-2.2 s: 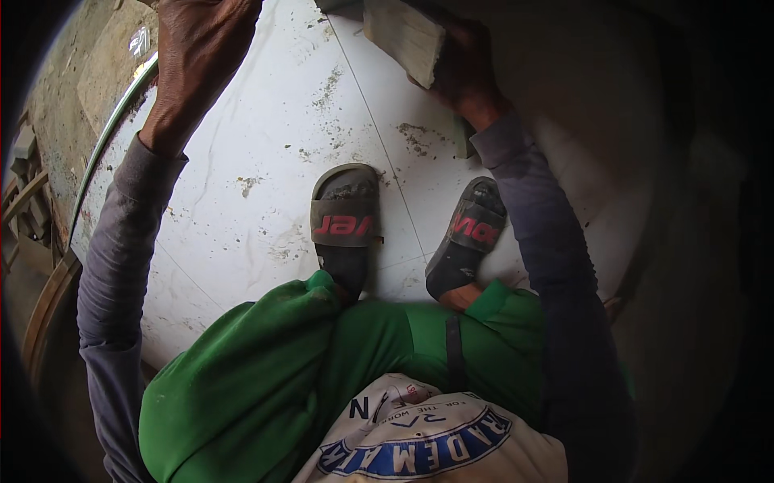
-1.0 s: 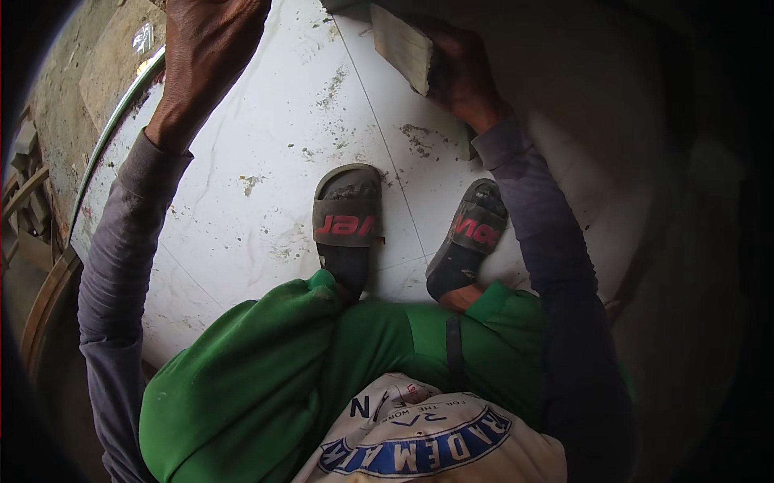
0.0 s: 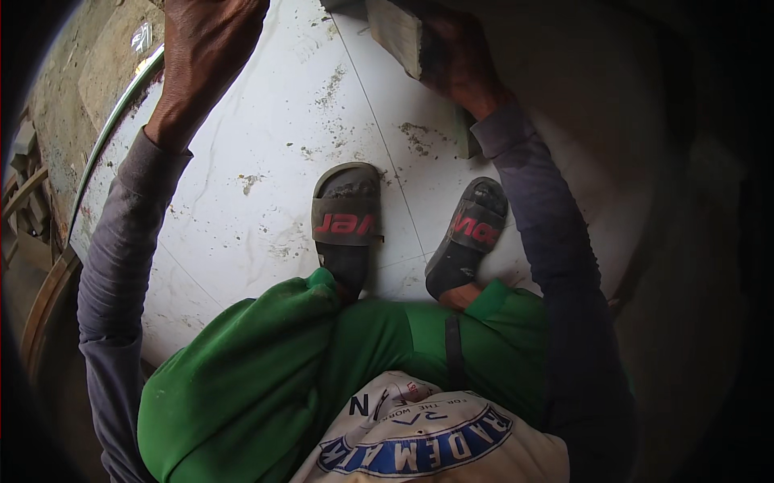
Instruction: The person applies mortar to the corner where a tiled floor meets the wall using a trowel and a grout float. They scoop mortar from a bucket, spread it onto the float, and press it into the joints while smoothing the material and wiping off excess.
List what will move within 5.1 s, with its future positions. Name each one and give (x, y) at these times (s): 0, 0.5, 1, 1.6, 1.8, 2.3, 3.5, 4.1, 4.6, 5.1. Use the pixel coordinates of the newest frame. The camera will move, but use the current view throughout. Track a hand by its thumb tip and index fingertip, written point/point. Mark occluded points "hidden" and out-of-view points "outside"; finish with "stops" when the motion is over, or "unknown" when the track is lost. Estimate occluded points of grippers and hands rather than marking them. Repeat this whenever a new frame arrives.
wooden float with handle: (397, 35) (400, 34) (400, 42) (395, 33) (398, 32) (399, 34) (538, 121) (547, 143) (551, 151) (551, 151)
green rubber grout float: (466, 135) (466, 135) (466, 135) (466, 135) (466, 135) (466, 135) (466, 135) (466, 135) (477, 135) (622, 207)
right hand: (394, 26)/outside (392, 27)/outside (393, 47)/(387, 10) (386, 33)/(375, 4) (389, 29)/outside (384, 31)/outside (541, 142)/(546, 139) (558, 151)/(561, 134) (470, 103)/(450, 91) (608, 232)/(617, 223)

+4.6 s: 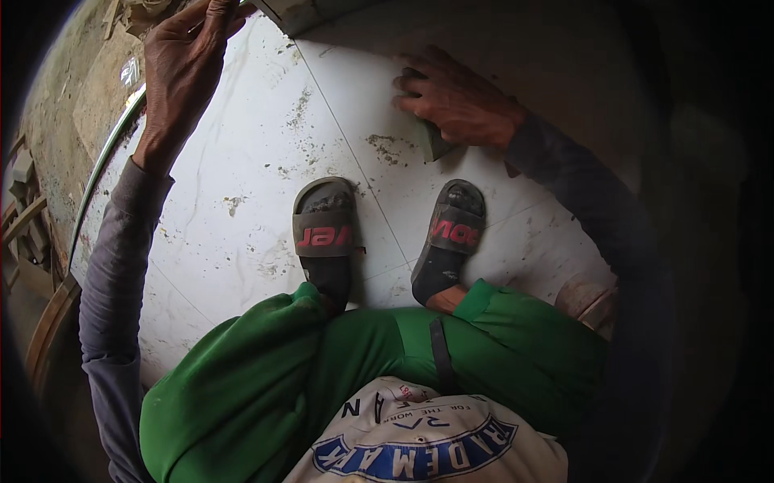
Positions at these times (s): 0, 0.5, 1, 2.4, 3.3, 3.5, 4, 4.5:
green rubber grout float: (435, 135) (595, 188) (550, 222) (536, 284) (576, 261) (576, 248) (577, 247) (602, 276)
small wooden-handled trowel: hidden hidden hidden (589, 335) (589, 335) (581, 338) (572, 319) (568, 351)
left hand: (226, 4)/outside (205, 8)/(223, 8) (190, 35)/(201, 23) (553, 133)/(552, 133) (543, 223)/(553, 203) (551, 210)/(551, 192) (556, 215)/(548, 183) (588, 236)/(578, 203)
right hand: (434, 109)/(414, 100) (590, 218)/(599, 208) (560, 235)/(554, 223) (499, 288)/(515, 279) (552, 292)/(545, 285) (583, 336)/(584, 335) (572, 324)/(576, 325) (553, 360)/(561, 359)

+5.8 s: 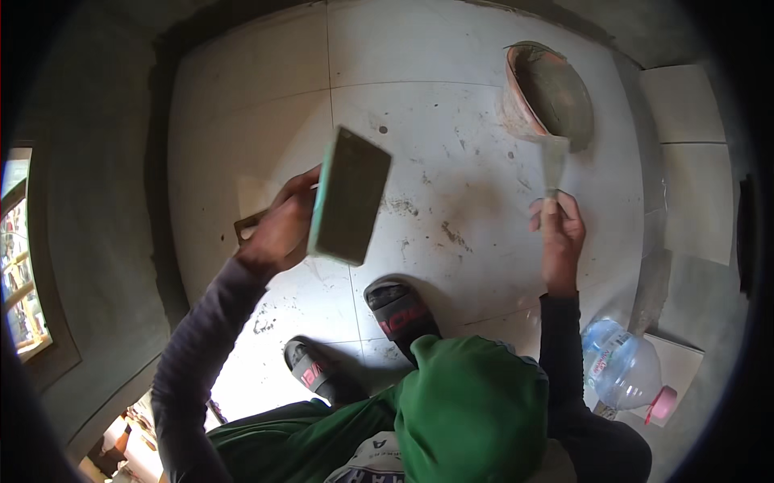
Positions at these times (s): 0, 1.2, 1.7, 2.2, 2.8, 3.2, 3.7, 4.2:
green rubber grout float: (351, 196) (389, 172) (408, 196) (358, 157) (393, 195) (382, 187) (394, 193) (391, 190)
small wooden-handled trowel: (553, 175) (427, 180) (452, 143) (386, 232) (417, 187) (411, 194) (435, 146) (445, 142)
left hand: (319, 193)/(347, 174) (376, 170)/(385, 144) (391, 186)/(409, 163) (350, 163)/(352, 132) (377, 193)/(394, 166) (372, 182)/(389, 166) (378, 180)/(395, 167) (372, 185)/(389, 162)
right hand: (550, 204)/(543, 193) (462, 202)/(458, 182) (483, 174)/(478, 157) (426, 245)/(424, 228) (449, 197)/(451, 187) (452, 207)/(457, 192) (458, 180)/(466, 175) (466, 175)/(474, 173)

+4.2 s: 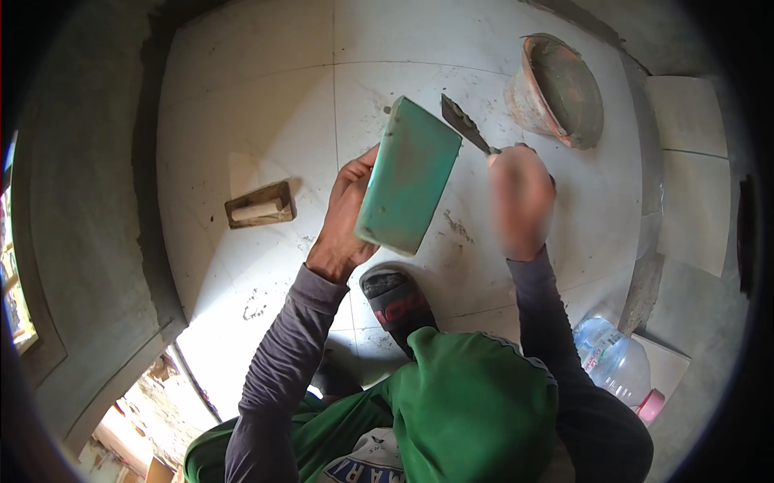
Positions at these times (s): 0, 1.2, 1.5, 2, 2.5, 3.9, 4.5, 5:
green rubber grout float: (409, 175) (363, 151) (384, 176) (374, 178) (401, 171) (353, 164) (421, 144) (310, 116)
small wooden-handled trowel: (472, 132) (388, 216) (422, 134) (417, 176) (445, 200) (392, 179) (416, 121) (433, 82)
left hand: (389, 168)/(409, 145) (351, 151)/(358, 133) (369, 173)/(383, 148) (344, 173)/(367, 169) (374, 164)/(390, 145) (329, 172)/(364, 154) (384, 160)/(398, 144) (295, 112)/(290, 97)
right hand: (487, 168)/(494, 167) (421, 223)/(429, 219) (448, 163)/(455, 167) (448, 200)/(443, 219) (473, 218)/(477, 198) (413, 201)/(415, 183) (537, 144)/(526, 135) (446, 112)/(438, 114)

